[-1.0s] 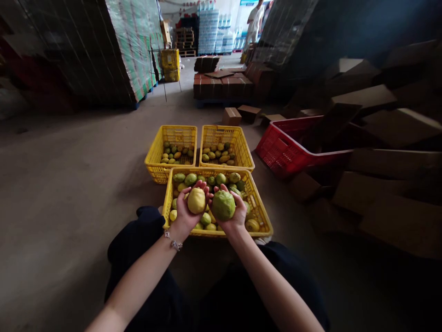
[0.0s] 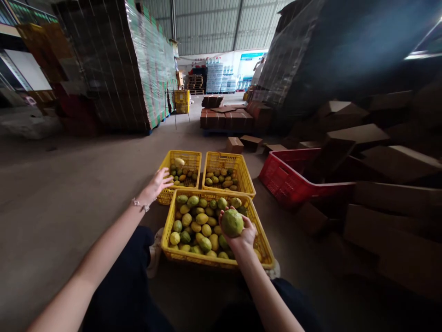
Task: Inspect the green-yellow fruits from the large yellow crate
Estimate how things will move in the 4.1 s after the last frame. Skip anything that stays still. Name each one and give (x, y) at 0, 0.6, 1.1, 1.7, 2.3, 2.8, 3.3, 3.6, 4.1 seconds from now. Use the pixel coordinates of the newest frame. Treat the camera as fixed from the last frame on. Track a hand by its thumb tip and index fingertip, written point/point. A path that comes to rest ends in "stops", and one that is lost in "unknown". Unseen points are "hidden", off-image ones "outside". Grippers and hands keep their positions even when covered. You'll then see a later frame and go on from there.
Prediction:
round green fruit: (232, 223) (203, 253) (218, 167) hidden hidden hidden hidden hidden hidden
large oblong green fruit: hidden (233, 217) (233, 217) (233, 217) (224, 213) (234, 196) (248, 218) stops
bumpy yellow fruit: (186, 219) (186, 219) (186, 219) (186, 219) (186, 219) (186, 219) (186, 219) (186, 219) (186, 210)
left hand: (169, 171)/(171, 171) (186, 238)/(188, 233) (182, 241)/(181, 236) (183, 243)/(183, 241) (182, 241)/(180, 237) (181, 243)/(179, 238) unknown
right hand: (238, 214)/(234, 204) (204, 239)/(204, 242) (234, 173)/(232, 172) (233, 227)/(232, 219) (226, 209)/(230, 206) (242, 186)/(233, 184) (252, 207)/(243, 205) (255, 208)/(248, 208) (254, 208)/(247, 208)

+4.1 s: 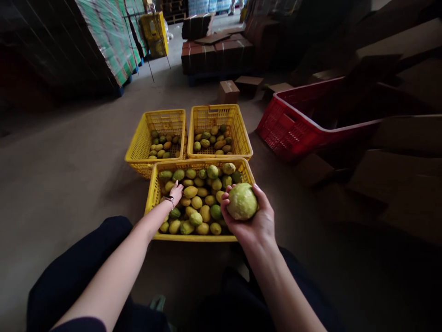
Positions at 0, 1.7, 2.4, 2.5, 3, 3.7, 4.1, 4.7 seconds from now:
large oblong green fruit: (242, 202) (194, 221) (179, 244) (178, 245) (178, 242) (194, 218) (204, 215) (204, 214)
bumpy yellow fruit: (170, 187) (160, 220) (130, 248) (130, 247) (129, 243) (148, 220) (154, 216) (141, 218)
left hand: (184, 195)/(186, 197) (161, 195)/(170, 196) (149, 209)/(165, 211) (148, 209)/(164, 211) (146, 208)/(159, 208) (160, 191)/(171, 194) (160, 195)/(172, 193) (152, 193)/(166, 187)
right hand: (249, 184)/(238, 183) (206, 201)/(197, 202) (184, 236)/(181, 220) (183, 236)/(180, 220) (185, 236)/(181, 219) (197, 198)/(198, 196) (212, 192)/(201, 196) (209, 194)/(204, 196)

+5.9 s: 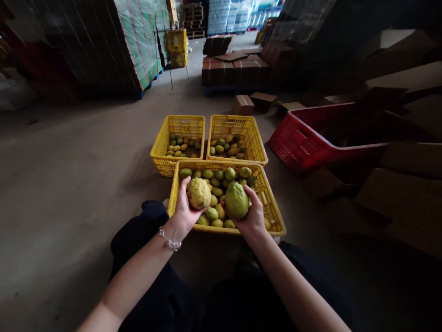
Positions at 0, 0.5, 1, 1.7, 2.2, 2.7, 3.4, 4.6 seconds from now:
large oblong green fruit: (236, 200) (234, 203) (239, 205) (247, 207) (226, 193) (225, 192) (230, 192) (242, 188)
bumpy yellow fruit: (199, 194) (200, 193) (201, 192) (201, 189) (200, 190) (202, 190) (207, 190) (215, 191)
left hand: (190, 176)/(198, 177) (192, 181)/(200, 180) (196, 184)/(208, 181) (193, 177)/(202, 180) (191, 183)/(203, 182) (192, 179)/(202, 180) (209, 184)/(210, 183) (216, 203)/(218, 173)

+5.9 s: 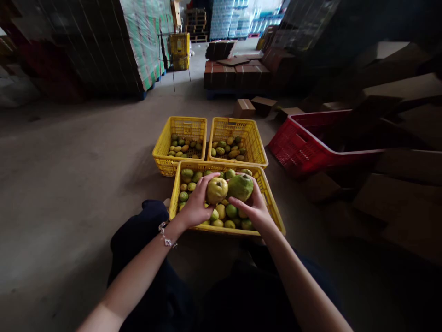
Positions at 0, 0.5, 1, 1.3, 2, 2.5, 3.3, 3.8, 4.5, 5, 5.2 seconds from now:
large oblong green fruit: (240, 187) (240, 189) (245, 192) (242, 196) (237, 198) (237, 192) (240, 191) (240, 196) (229, 199) stops
bumpy yellow fruit: (217, 190) (218, 192) (219, 194) (217, 195) (214, 194) (218, 199) (203, 188) (200, 190) stops
left hand: (217, 204)/(220, 175) (226, 204)/(222, 179) (230, 205)/(223, 180) (230, 207)/(223, 183) (225, 206)/(223, 186) (230, 216)/(227, 190) (196, 170)/(209, 177) (193, 174)/(199, 177) (188, 174)/(191, 176) (195, 177)/(201, 174) (193, 172)/(200, 174)
right hand: (227, 197)/(236, 176) (229, 196)/(237, 177) (230, 203)/(244, 179) (228, 205)/(241, 182) (224, 204)/(235, 184) (229, 198)/(236, 180) (247, 180)/(239, 181) (243, 180)/(231, 183) (232, 185)/(230, 186) (233, 189)/(226, 188) (233, 186)/(230, 187)

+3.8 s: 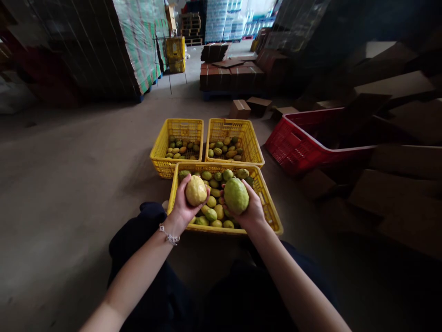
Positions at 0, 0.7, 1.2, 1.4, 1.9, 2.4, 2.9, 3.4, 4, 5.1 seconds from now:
large oblong green fruit: (235, 196) (226, 199) (228, 201) (228, 199) (231, 199) (232, 199) (232, 199) (228, 201) (233, 212) (226, 182)
bumpy yellow fruit: (196, 191) (192, 190) (196, 191) (195, 189) (199, 192) (198, 192) (199, 191) (196, 192) (191, 189) (193, 179)
left hand: (189, 175)/(196, 178) (184, 175)/(187, 177) (191, 179)/(197, 175) (189, 174)/(196, 175) (193, 184)/(199, 178) (194, 184)/(203, 181) (192, 179)/(200, 180) (188, 180)/(197, 180) (182, 178)/(190, 179) (188, 166)/(196, 167)
right hand: (239, 180)/(227, 183) (228, 185)/(226, 187) (229, 189)/(222, 188) (229, 186)/(226, 187) (233, 188)/(225, 186) (234, 189)/(228, 186) (233, 186)/(229, 187) (233, 191)/(230, 192) (237, 199)/(234, 201) (229, 167)/(224, 171)

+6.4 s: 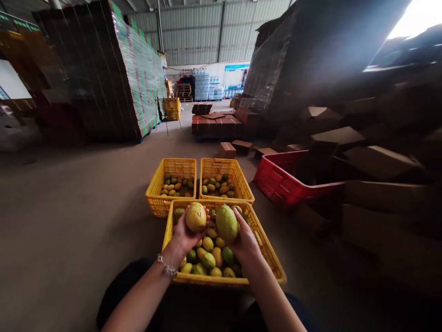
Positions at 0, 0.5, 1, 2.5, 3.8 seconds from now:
left hand: (192, 207)/(203, 205) (188, 204)/(192, 205) (193, 211)/(200, 207) (184, 207)/(192, 207) (185, 212)/(197, 210)
right hand: (228, 208)/(224, 210) (225, 213)/(221, 212) (226, 217)/(222, 217) (223, 216)/(215, 218) (225, 217)/(216, 216)

